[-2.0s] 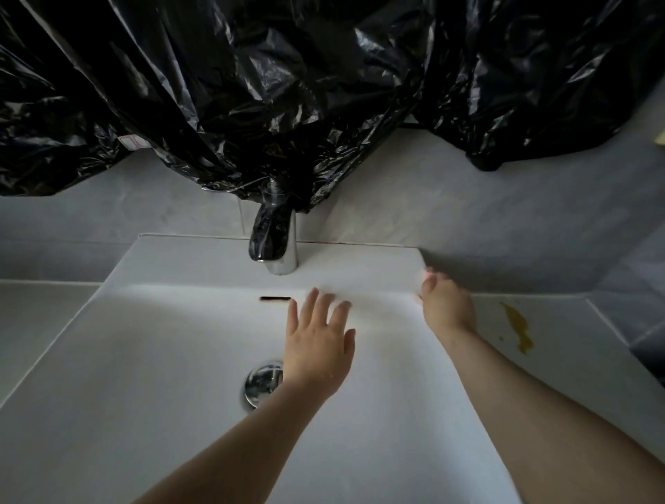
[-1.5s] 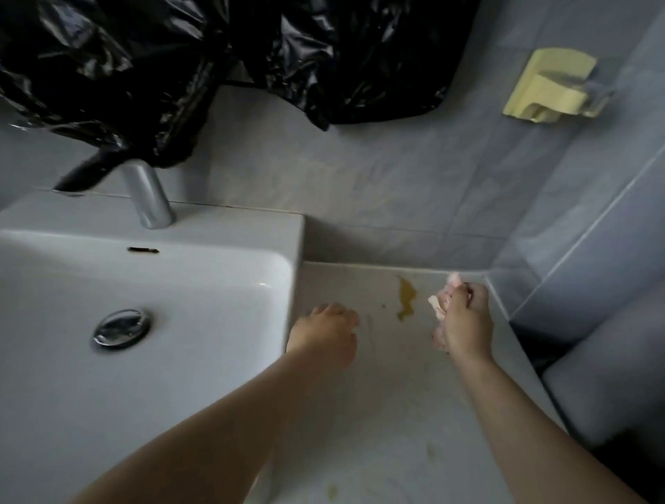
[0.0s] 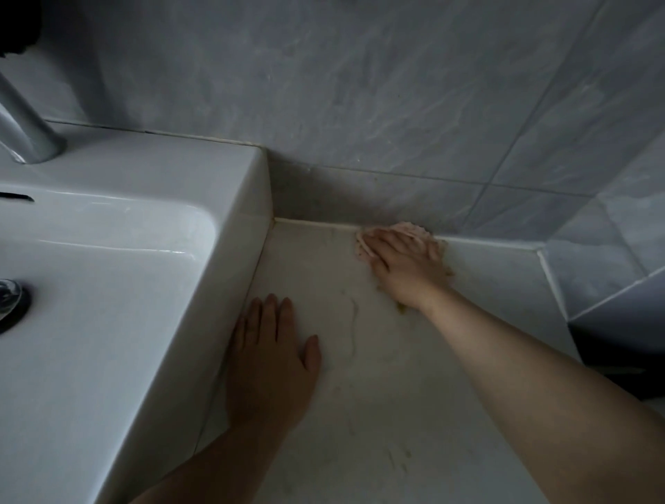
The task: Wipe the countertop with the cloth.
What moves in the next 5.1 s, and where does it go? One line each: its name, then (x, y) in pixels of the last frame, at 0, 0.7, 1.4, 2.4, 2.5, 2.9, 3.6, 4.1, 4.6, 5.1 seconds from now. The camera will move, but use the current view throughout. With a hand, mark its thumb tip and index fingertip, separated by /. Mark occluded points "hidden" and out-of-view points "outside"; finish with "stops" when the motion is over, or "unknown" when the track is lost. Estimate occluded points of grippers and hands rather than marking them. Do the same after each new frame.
small pink cloth: (403, 241) (525, 258) (478, 313) (392, 329) (460, 278) (408, 324) (510, 301) (502, 321) (486, 299) (430, 270)
left hand: (307, 338)/(279, 313) (308, 338)/(279, 313) (306, 337)/(279, 313) (296, 330)/(278, 311) (294, 330)/(278, 312) (291, 330)/(277, 311) (296, 333)/(279, 315) (299, 426)/(272, 380) (294, 475)/(256, 400) (289, 464)/(252, 409)
right hand: (376, 251)/(367, 232) (483, 258)/(493, 243) (470, 334)/(465, 312) (406, 332)/(397, 302) (452, 291)/(450, 263) (412, 351)/(395, 316) (510, 320)/(505, 285) (499, 329)/(506, 301) (461, 319)/(463, 291) (423, 277)/(428, 250)

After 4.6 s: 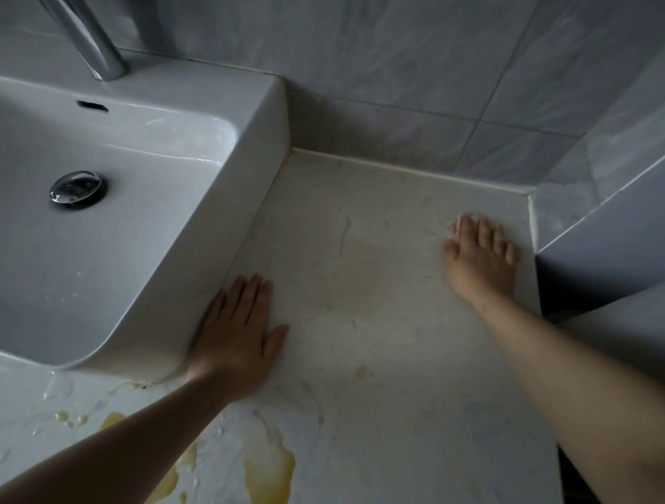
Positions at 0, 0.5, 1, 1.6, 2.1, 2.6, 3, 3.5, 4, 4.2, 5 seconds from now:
small pink cloth: (464, 228) (421, 202) (365, 195) (420, 233) (442, 254) (453, 290) (379, 392) (393, 394) (376, 484) (436, 317) (262, 405)
left hand: (281, 321)/(261, 276) (280, 318)/(259, 285) (271, 323)/(248, 289) (276, 323)/(258, 293) (280, 321)/(270, 281) (293, 327)/(280, 288) (269, 414)/(266, 338) (248, 433)/(255, 352) (243, 430)/(256, 353) (247, 435)/(258, 353) outside/(200, 394)
right hand: (437, 240)/(449, 222) (413, 206)/(424, 185) (351, 197)/(362, 176) (416, 245)/(416, 223) (442, 271)/(438, 240) (456, 302)/(457, 275) (402, 403)/(392, 358) (394, 421)/(388, 376) (382, 497)/(378, 438) (421, 332)/(435, 300) (281, 415)/(281, 368)

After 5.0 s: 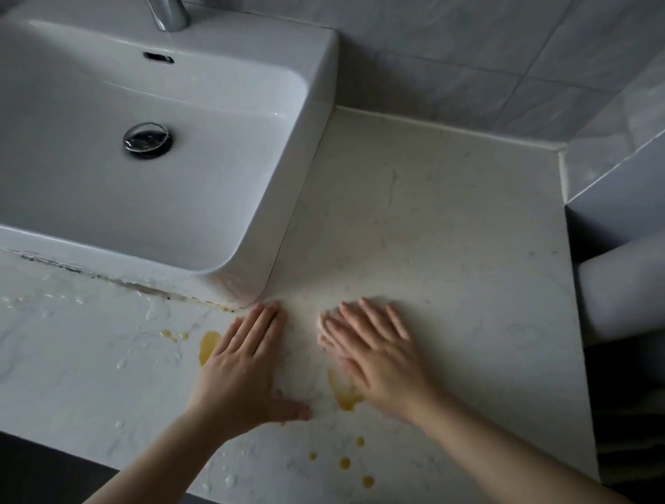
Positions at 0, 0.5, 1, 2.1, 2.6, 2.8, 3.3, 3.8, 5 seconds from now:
small pink cloth: (332, 328) (276, 309) (280, 304) (351, 333) (457, 392) (317, 384) (348, 397) (342, 382) (406, 273)
left hand: (318, 406)/(275, 321) (255, 402)/(218, 328) (250, 387)/(206, 325) (249, 392)/(206, 318) (249, 398)/(205, 306) (249, 401)/(207, 308) (248, 394)/(206, 306) stops
right hand: (352, 335)/(345, 299) (279, 331)/(276, 303) (275, 320)/(285, 290) (328, 363)/(350, 328) (412, 408)/(436, 368) (324, 407)/(334, 355) (340, 425)/(348, 372) (363, 401)/(374, 358) (392, 290)/(404, 257)

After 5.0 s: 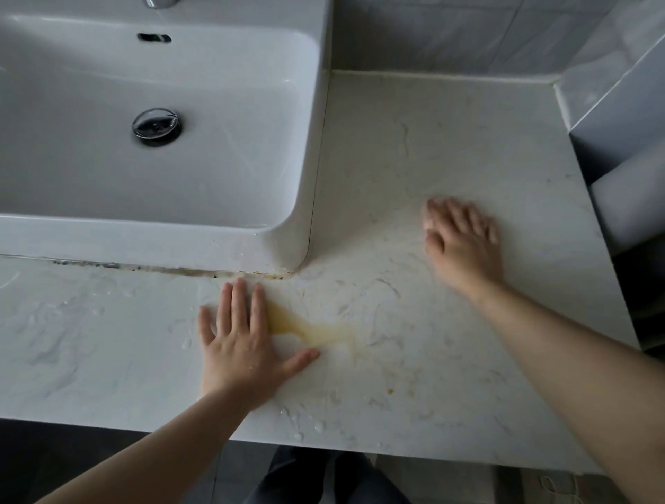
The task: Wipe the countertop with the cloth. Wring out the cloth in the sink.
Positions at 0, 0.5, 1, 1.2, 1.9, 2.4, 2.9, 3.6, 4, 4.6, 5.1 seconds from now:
small pink cloth: (436, 216) (538, 298) (482, 333) (556, 347) (327, 310) (324, 303) (353, 343) (236, 337) (241, 311) (80, 166) (68, 74)
left hand: (318, 344)/(252, 277) (320, 346)/(254, 277) (319, 349)/(256, 281) (320, 350)/(257, 280) (195, 359)/(198, 277) (189, 357)/(194, 274) (195, 354)/(197, 276) (180, 355)/(197, 280) (137, 328)/(170, 293) (37, 121)/(71, 152) (99, 121)/(123, 118)
right hand: (428, 233)/(430, 203) (529, 313)/(537, 282) (493, 359)/(498, 315) (506, 362)/(525, 323) (280, 327)/(312, 292) (283, 318)/(310, 284) (323, 362)/(357, 331) (217, 368)/(243, 327) (202, 333)/(238, 298) (45, 157)/(67, 141) (10, 30)/(48, 54)

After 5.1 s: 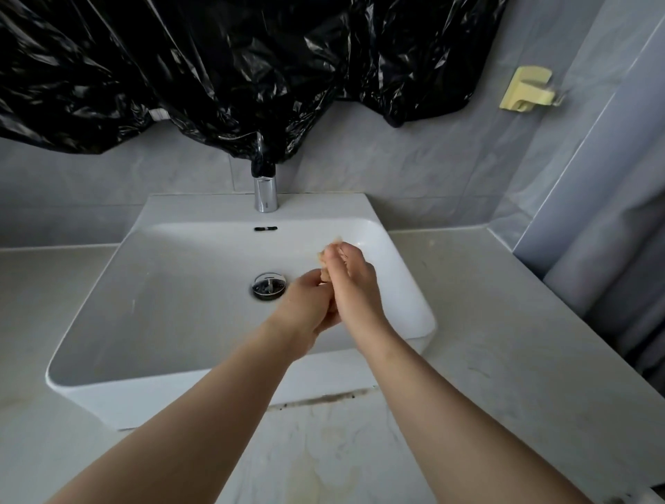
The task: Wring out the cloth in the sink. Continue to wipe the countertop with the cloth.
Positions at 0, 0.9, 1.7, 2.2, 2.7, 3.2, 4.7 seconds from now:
small pink cloth: (330, 262) (352, 288) (414, 396) (433, 405) (434, 404) (488, 374) (577, 390)
left hand: (337, 285)/(352, 281) (291, 314)/(290, 320) (354, 402)/(359, 365) (378, 460)/(360, 419) (378, 458)/(361, 414) (381, 452)/(360, 410) (396, 443)/(364, 395)
right hand: (323, 246)/(318, 253) (348, 281)/(359, 298) (417, 393)/(412, 384) (420, 437)/(419, 439) (418, 424)/(411, 416) (461, 389)/(452, 368) (552, 391)/(544, 370)

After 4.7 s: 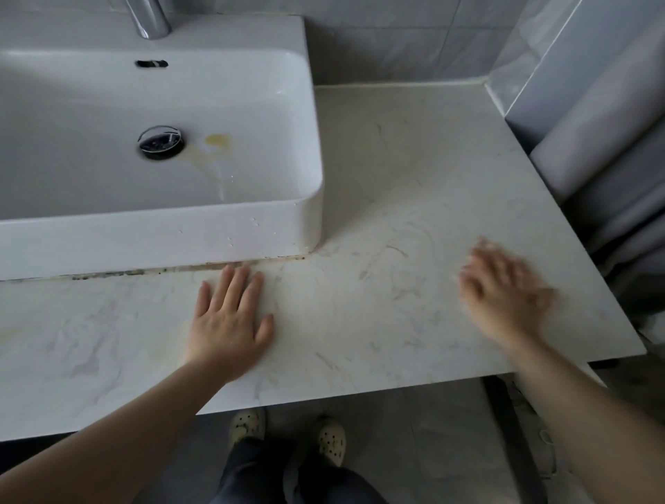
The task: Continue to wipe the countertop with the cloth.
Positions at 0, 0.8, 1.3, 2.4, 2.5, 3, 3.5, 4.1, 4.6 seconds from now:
small pink cloth: (505, 274) (354, 317) (271, 307) (310, 292) (219, 292) (258, 288) (291, 286) (317, 288) (315, 298)
left hand: (269, 311)/(255, 266) (233, 347)/(226, 280) (114, 365)/(118, 281) (96, 371)/(99, 283) (102, 370)/(105, 284) (95, 371)/(104, 279) (97, 373)/(103, 283) (123, 363)/(115, 299) (97, 376)/(106, 287)
right hand: (474, 274)/(480, 254) (300, 339)/(316, 303) (233, 310)/(266, 278) (255, 283)/(292, 262) (164, 303)/(203, 270) (209, 289)/(242, 262) (251, 278)/(290, 260) (277, 290)/(308, 261) (270, 303)/(295, 274)

